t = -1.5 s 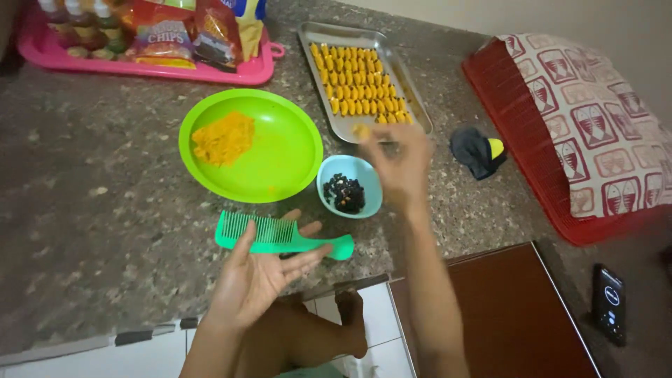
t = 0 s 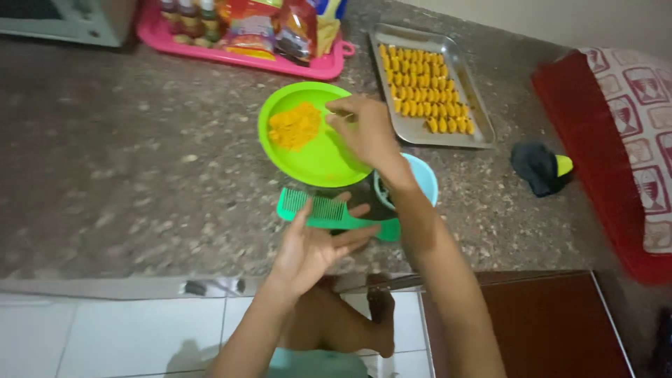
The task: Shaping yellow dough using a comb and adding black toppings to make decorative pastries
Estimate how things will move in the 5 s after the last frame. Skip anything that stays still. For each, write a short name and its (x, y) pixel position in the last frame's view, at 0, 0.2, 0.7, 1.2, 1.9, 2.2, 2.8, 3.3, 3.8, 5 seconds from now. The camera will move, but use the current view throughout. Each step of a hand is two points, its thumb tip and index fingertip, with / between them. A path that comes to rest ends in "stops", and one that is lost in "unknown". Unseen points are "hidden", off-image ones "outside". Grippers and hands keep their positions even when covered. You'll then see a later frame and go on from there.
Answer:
green plastic comb: (336, 215) (309, 221) (288, 229) stops
small yellow dough piece: hidden hidden hidden (338, 131) (333, 161) (333, 155) (334, 159) (336, 156) (336, 154) hidden
left hand: (306, 200)/(349, 196) (279, 204)/(322, 197) (251, 211)/(297, 201) (250, 212)/(296, 205) stops
right hand: (335, 116)/(331, 104) (311, 121)/(303, 106) (322, 131)/(320, 127) (345, 132)/(343, 124) (331, 166)/(330, 153) (337, 160)/(337, 150) (347, 157)/(339, 149) (348, 152)/(344, 145) (341, 158)/(338, 155) (340, 173)/(334, 167)

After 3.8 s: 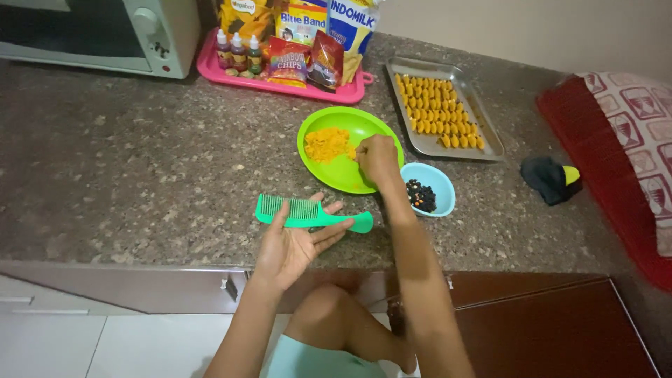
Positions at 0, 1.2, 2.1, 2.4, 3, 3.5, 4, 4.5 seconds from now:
green plastic comb: (313, 215) (312, 213) (315, 210) (310, 209) (299, 211) (311, 207) (294, 210) (305, 206)
small yellow dough piece: (353, 153) hidden (289, 247) hidden hidden hidden (292, 235) hidden
left hand: (284, 199)/(323, 194) (284, 197)/(322, 193) (275, 195)/(316, 195) (275, 199)/(313, 185) (254, 198)/(277, 173) (259, 196)/(307, 184) (271, 190)/(317, 194) (264, 195)/(301, 178)
right hand: (357, 157)/(355, 155) (358, 169)/(353, 164) (266, 203)/(246, 178) (233, 275)/(203, 207) (252, 199)/(238, 162) (279, 207)/(272, 168) (271, 174)/(260, 135) (253, 208)/(282, 179)

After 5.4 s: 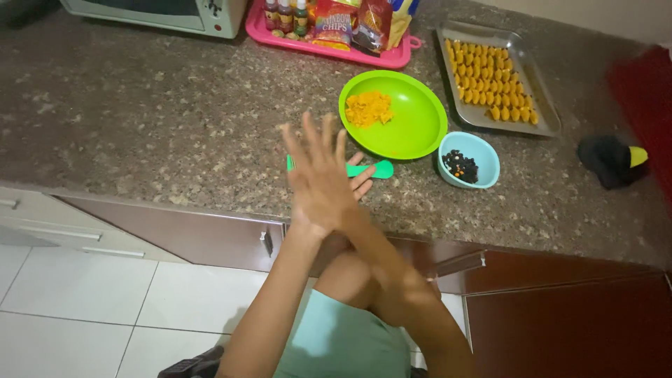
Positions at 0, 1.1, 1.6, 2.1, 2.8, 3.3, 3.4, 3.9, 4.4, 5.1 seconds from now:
green plastic comb: (348, 169) (349, 165) (345, 169) (350, 171) (334, 172) (339, 175) (339, 175) (330, 176) (339, 176) (344, 175)
small yellow dough piece: hidden hidden hidden hidden (325, 163) (328, 176) (328, 177) (328, 171) (328, 167) (330, 166)
left hand: (306, 163)/(328, 137) (300, 150)/(342, 136) (303, 163)/(337, 139) (309, 150)/(344, 142) (311, 154)/(352, 161) (310, 152)/(335, 168) (311, 151)/(341, 168) (312, 149)/(352, 151) (312, 159)/(353, 164) (311, 151)/(350, 170)
right hand: (292, 149)/(291, 110) (303, 146)/(296, 112) (305, 161)/(306, 124) (300, 132)/(295, 94) (326, 155)/(330, 127) (320, 179)/(323, 171) (320, 179)/(323, 167) (314, 130)/(319, 121) (329, 136)/(326, 121) (325, 172)/(327, 160)

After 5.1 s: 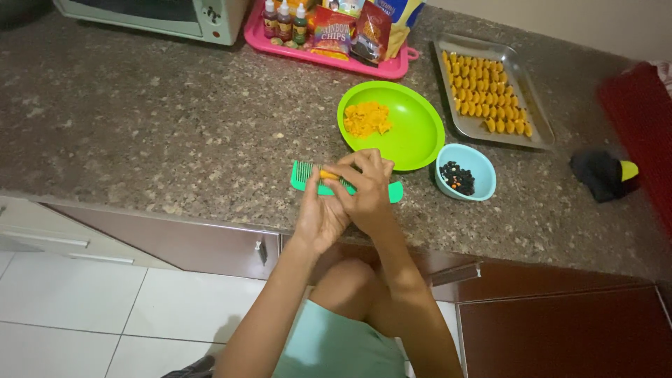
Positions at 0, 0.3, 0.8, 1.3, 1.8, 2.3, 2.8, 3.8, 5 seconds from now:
green plastic comb: (342, 185) (341, 184) (342, 186) (368, 194) (409, 207) (406, 206) (393, 205) (405, 207) (388, 202)
small yellow dough piece: (329, 175) (327, 174) (332, 176) (355, 181) (396, 193) (393, 193) stops
left hand: (310, 160)/(349, 179) (312, 163)/(336, 173) (319, 169)/(338, 176) (342, 169)/(383, 177) (385, 179)/(424, 192) (382, 179)/(420, 190) (377, 181)/(414, 190) (381, 181)/(420, 191) (379, 181)/(390, 199)
right hand: (324, 181)/(326, 170) (326, 179)/(332, 172) (337, 181)/(343, 173) (472, 173)/(469, 170) (464, 180)/(464, 179) (465, 176)/(465, 171) (390, 187)/(390, 182) (465, 171)/(463, 170) (387, 194)/(386, 193)

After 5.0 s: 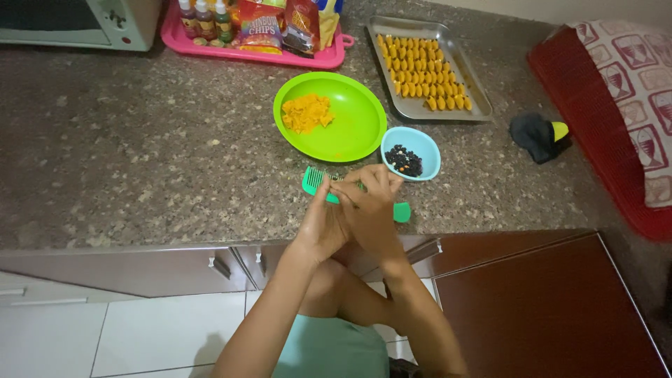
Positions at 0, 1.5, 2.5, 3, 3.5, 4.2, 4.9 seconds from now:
green plastic comb: (338, 193) (349, 195) (354, 191) (356, 187) (358, 184) (331, 182) (309, 184)
small yellow dough piece: (336, 186) (341, 184) (419, 112) (422, 105) stops
left hand: (326, 174)/(338, 190) (322, 174)/(361, 190) (323, 171)/(367, 173) (327, 168)/(368, 169) (329, 168)/(369, 168) (298, 162)/(340, 161) (275, 167)/(318, 163)
right hand: (332, 187)/(331, 186) (333, 190)/(334, 173) (415, 116)/(414, 109) (430, 102)/(434, 100) (439, 99)/(439, 107) (347, 100)/(344, 98) (344, 112)/(336, 110)

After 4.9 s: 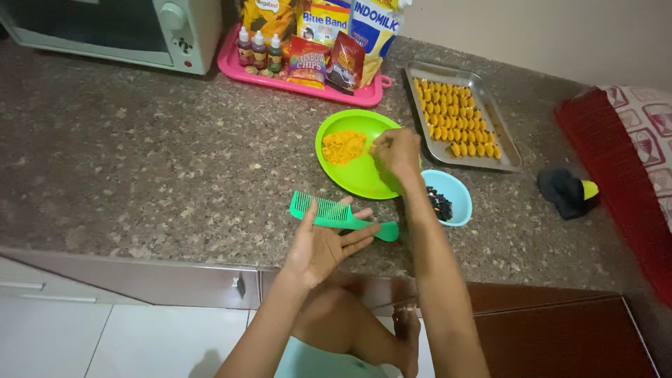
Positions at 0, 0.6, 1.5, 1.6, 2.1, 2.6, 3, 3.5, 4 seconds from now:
small yellow dough piece: (373, 150) (377, 167) (360, 170) (360, 170) (360, 170) (363, 165) (365, 161) hidden hidden
right hand: (378, 149)/(371, 147) (380, 165)/(374, 164) (362, 137)/(358, 136) (363, 140)/(358, 140) (366, 160)/(360, 158) (361, 173)/(360, 176) (363, 164)/(365, 153) (361, 163)/(358, 159) (369, 173)/(364, 169)

